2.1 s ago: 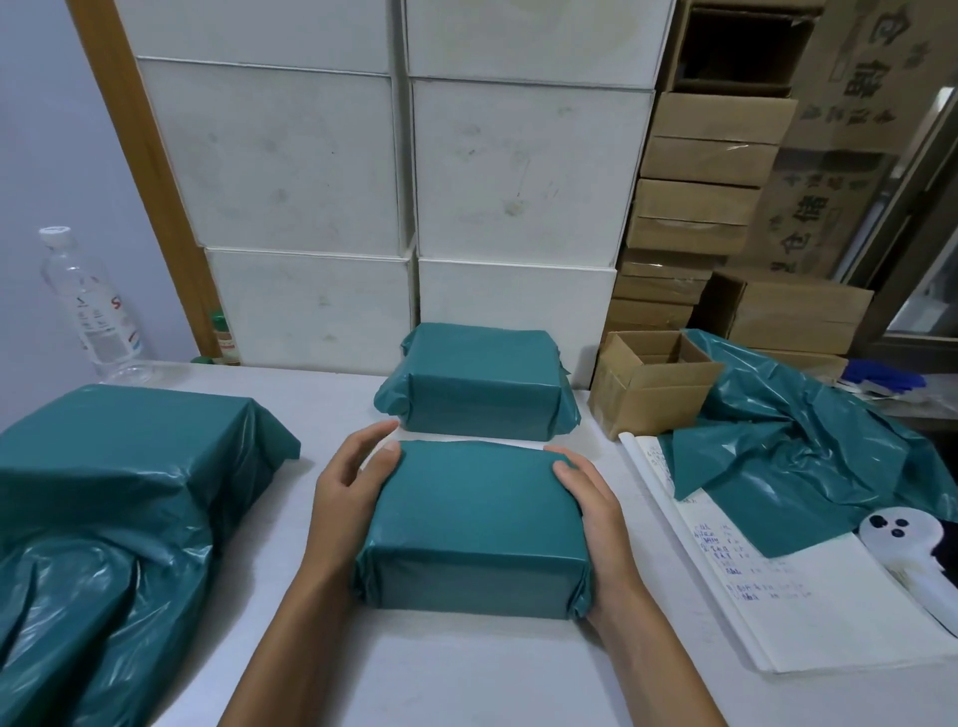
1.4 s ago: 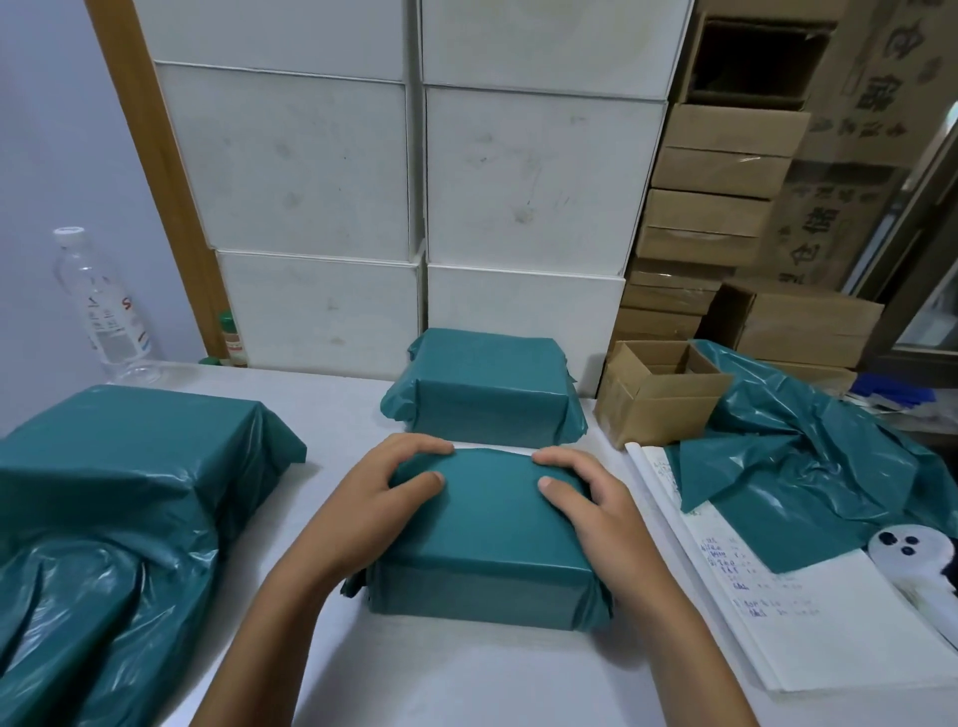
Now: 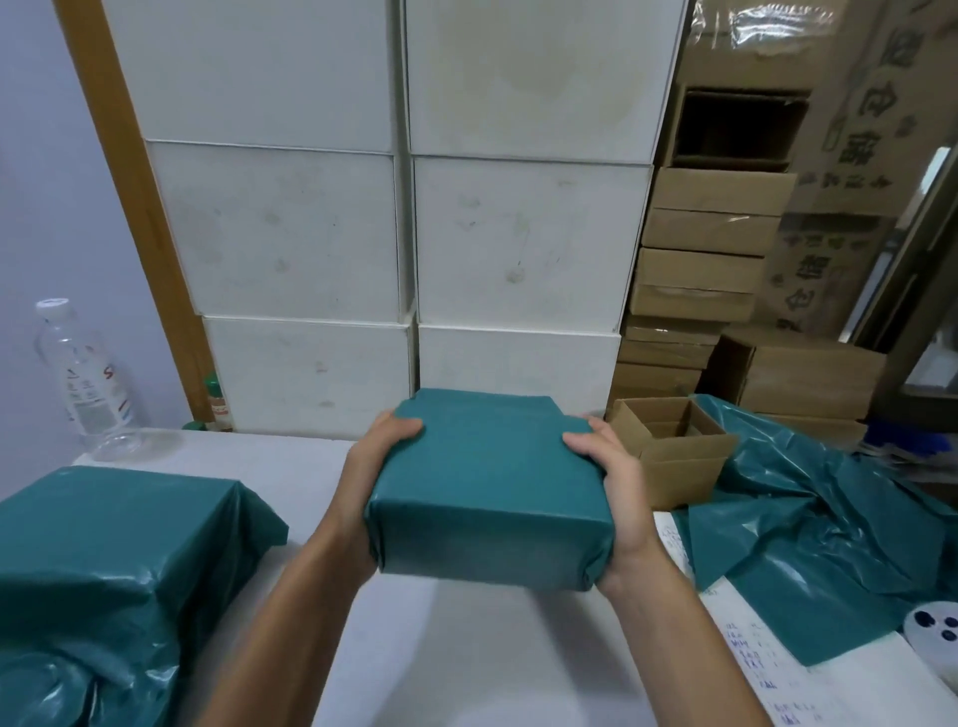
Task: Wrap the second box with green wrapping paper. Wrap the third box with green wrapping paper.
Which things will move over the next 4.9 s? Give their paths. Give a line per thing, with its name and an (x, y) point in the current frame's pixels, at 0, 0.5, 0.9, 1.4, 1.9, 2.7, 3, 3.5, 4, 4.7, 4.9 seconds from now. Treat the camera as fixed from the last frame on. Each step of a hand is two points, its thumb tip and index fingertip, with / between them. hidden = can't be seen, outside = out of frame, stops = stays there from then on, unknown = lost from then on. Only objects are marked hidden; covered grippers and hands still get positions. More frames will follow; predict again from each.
box wrapped in green plastic: (489, 492) (491, 386) stops
left hand: (424, 425)/(438, 422) (432, 327)/(455, 353) (424, 337)/(431, 353) (419, 341)/(423, 357) (407, 339)/(425, 356) (413, 346)/(422, 366) (415, 344)/(436, 354) (408, 339)/(428, 329) (440, 381)/(468, 368) (337, 588)/(357, 569) (198, 562)/(225, 537)
right hand: (557, 443)/(553, 423) (539, 347)/(539, 346) (551, 350)/(551, 346) (554, 346)/(553, 350) (566, 346)/(560, 355) (569, 350)/(554, 360) (563, 350)/(566, 360) (576, 340)/(560, 348) (461, 401)/(437, 410) (373, 605)/(361, 612) (377, 612)/(358, 615)

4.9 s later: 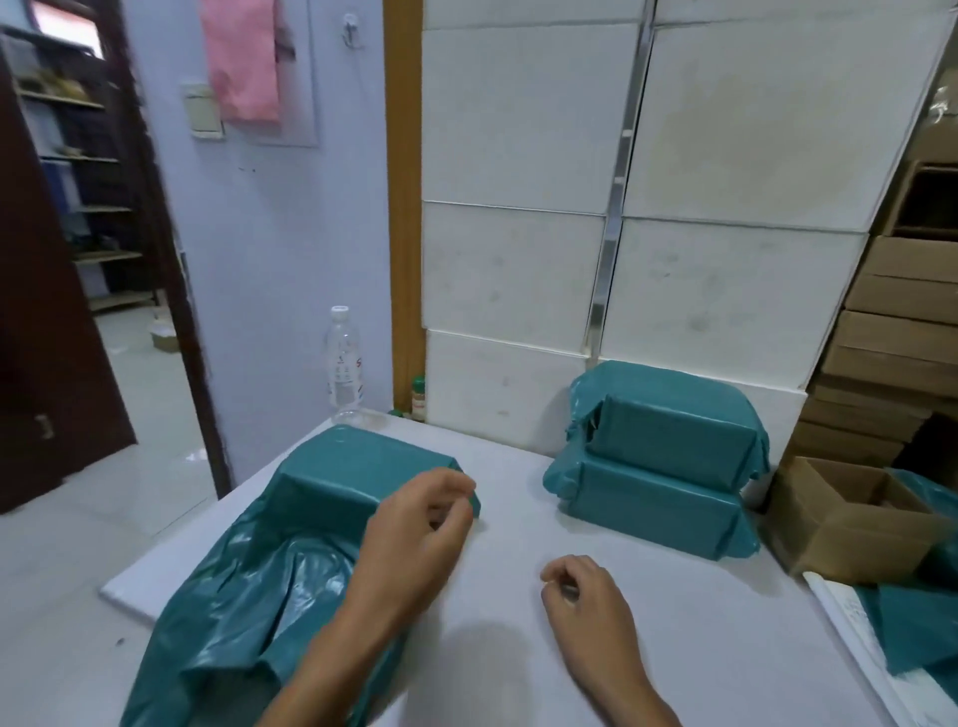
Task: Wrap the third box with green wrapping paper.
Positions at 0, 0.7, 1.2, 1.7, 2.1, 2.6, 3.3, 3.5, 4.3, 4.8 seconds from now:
box in loose green plastic bag: (359, 483) (381, 490) (375, 488) (418, 485) (489, 498) (598, 536) (651, 580) (658, 581) (655, 587) (656, 594)
left hand: (458, 505)/(476, 492) (323, 449)/(320, 469) (316, 449)/(323, 470) (355, 451)/(368, 466) (433, 458)/(441, 475) (544, 495)/(547, 513) (570, 507)/(567, 516) (589, 499)/(595, 493) (622, 514)/(614, 503) (606, 517)/(607, 518)
right hand: (550, 593)/(539, 589) (464, 478)/(476, 457) (391, 471)/(426, 453) (452, 470)/(490, 449) (534, 481)/(572, 458) (667, 525)/(696, 498) (736, 557)/(731, 539) (757, 539)/(751, 528) (715, 544)/(701, 516) (715, 556)/(702, 551)

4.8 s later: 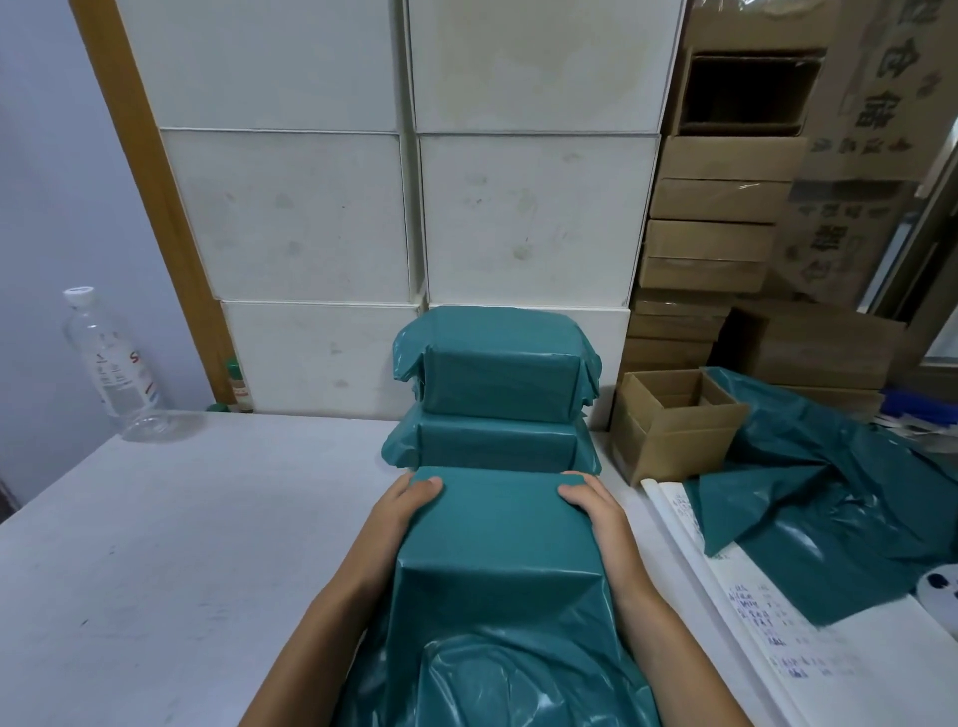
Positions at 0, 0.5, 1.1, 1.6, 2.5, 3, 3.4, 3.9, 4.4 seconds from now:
left hand: (442, 481)/(452, 477) (416, 476)/(443, 493) (372, 458)/(404, 437) (453, 639)/(460, 541) (431, 626)/(455, 537) (426, 638)/(418, 515) (421, 632)/(419, 519) (425, 629)/(421, 516) (375, 642)/(376, 538)
right hand: (555, 492)/(544, 489) (556, 493)/(540, 489) (647, 476)/(622, 458) (526, 653)/(534, 531) (586, 653)/(580, 548) (568, 642)/(565, 530) (572, 635)/(567, 532) (572, 634)/(568, 528) (622, 650)/(608, 559)

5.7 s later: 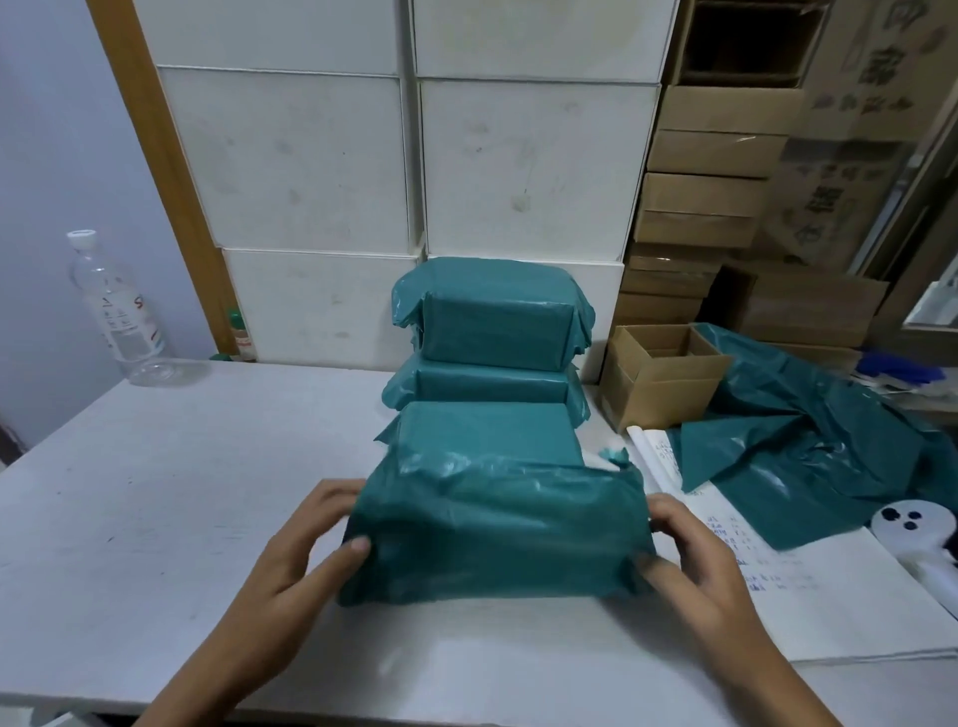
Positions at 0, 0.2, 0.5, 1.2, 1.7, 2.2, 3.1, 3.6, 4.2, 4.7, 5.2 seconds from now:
box in loose green plastic bag: (493, 477) (489, 476) (483, 470) (480, 464) (479, 462) (493, 453) (493, 452) (491, 453) (493, 480) stops
left hand: (363, 529)/(392, 515) (357, 554)/(385, 521) (433, 547)/(405, 433) (393, 525)/(374, 441) (463, 594)/(475, 548) (450, 556)/(466, 517) (420, 515)/(422, 422) (417, 513)/(421, 422) (410, 552)/(399, 431) (408, 545)/(432, 465) (405, 550)/(418, 497)
right hand: (639, 544)/(613, 519) (631, 532)/(610, 517) (521, 559)/(556, 430) (562, 533)/(582, 445) (506, 570)/(479, 551) (534, 550)/(514, 509) (548, 517)/(555, 427) (546, 518)/(554, 431) (563, 548)/(564, 461) (564, 548)/(570, 457) (564, 555)/(574, 453)

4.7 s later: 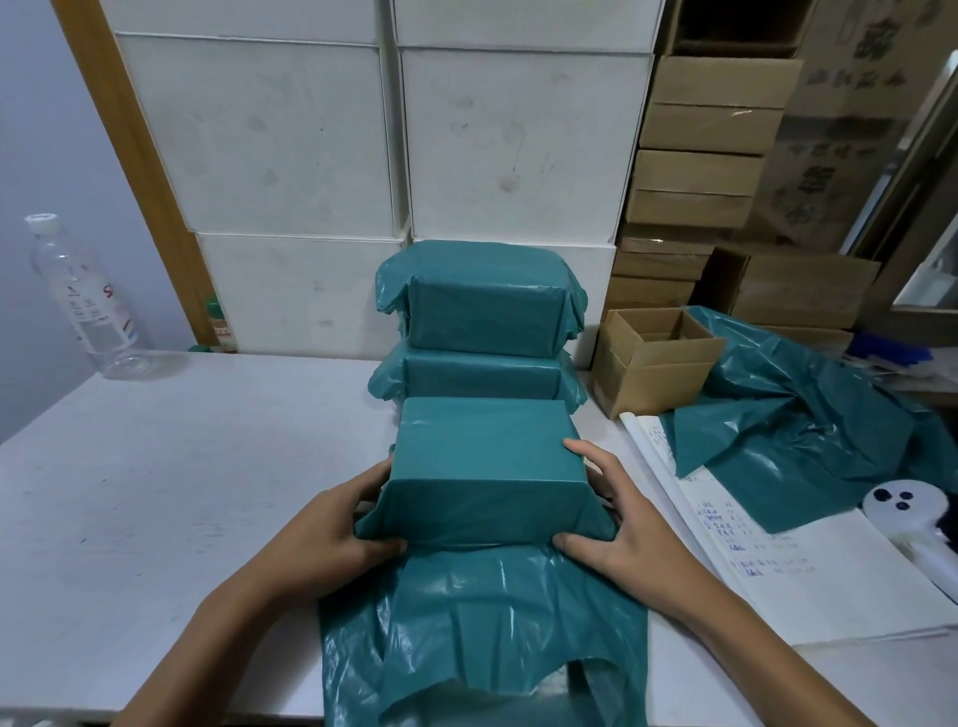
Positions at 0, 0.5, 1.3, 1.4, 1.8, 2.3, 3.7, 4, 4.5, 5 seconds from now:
box in loose green plastic bag: (486, 472) (487, 474) (486, 477) (486, 476) (492, 472) (488, 453) (496, 503) (500, 510) (496, 485) (491, 497)
left hand: (398, 539)/(422, 456) (395, 544)/(407, 490) (333, 726)/(379, 664) (355, 686)/(379, 654) (371, 453)/(394, 455) (410, 393)/(420, 394) (413, 420)/(426, 455) (407, 425)/(426, 445) (411, 389)/(423, 385) (361, 516)/(374, 488)
right hand: (558, 537)/(564, 445) (558, 545)/(568, 441) (627, 696)/(579, 656) (637, 701)/(582, 667) (612, 490)/(593, 470) (574, 405)/(564, 390) (555, 429)/(534, 430) (556, 434)/(537, 432) (568, 403)/(569, 387) (651, 473)/(637, 454)

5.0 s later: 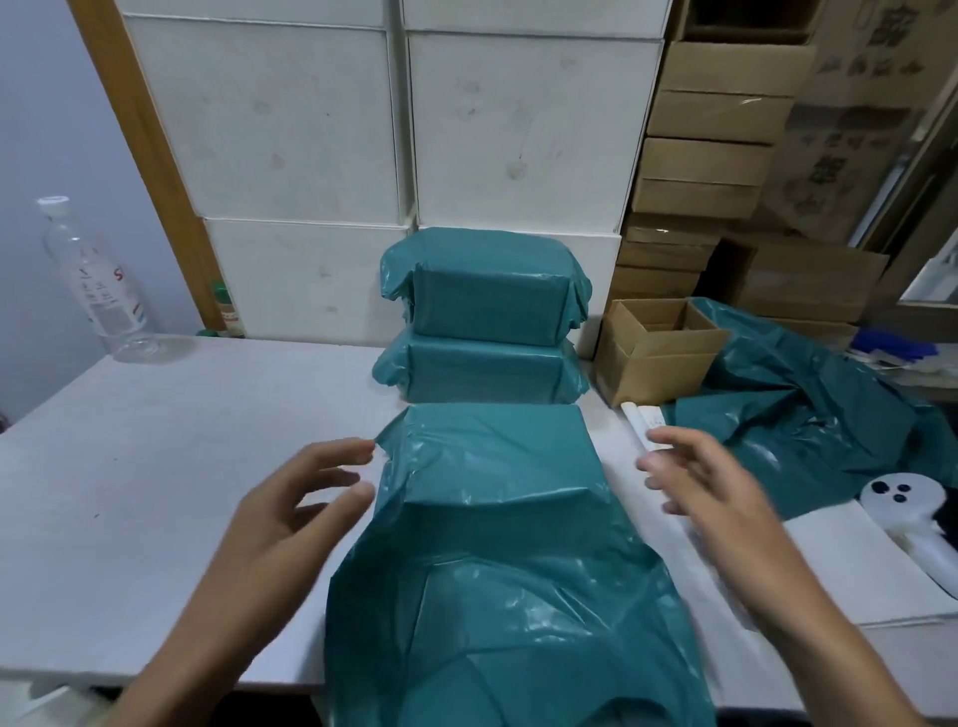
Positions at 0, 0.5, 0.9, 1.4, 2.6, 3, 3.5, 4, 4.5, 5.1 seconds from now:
box in loose green plastic bag: (491, 480) (495, 468) (495, 453) (490, 439) (495, 435) (495, 429) (492, 426) stops
left hand: (364, 496)/(377, 469) (404, 417)/(434, 407) (399, 389)/(445, 383) (459, 488)/(471, 412) (530, 494)/(562, 490) (525, 495)/(555, 491) (516, 537)/(573, 506) (501, 493)/(544, 479) (489, 494)/(546, 490) (351, 673)/(407, 622)
right hand: (649, 459)/(636, 441) (593, 409)/(559, 409) (594, 401)/(547, 412) (511, 484)/(512, 414) (472, 625)/(433, 589) (463, 447)/(449, 370) (464, 451)/(447, 376) (462, 440)/(446, 379) (467, 423)/(450, 378) (678, 667)/(588, 594)

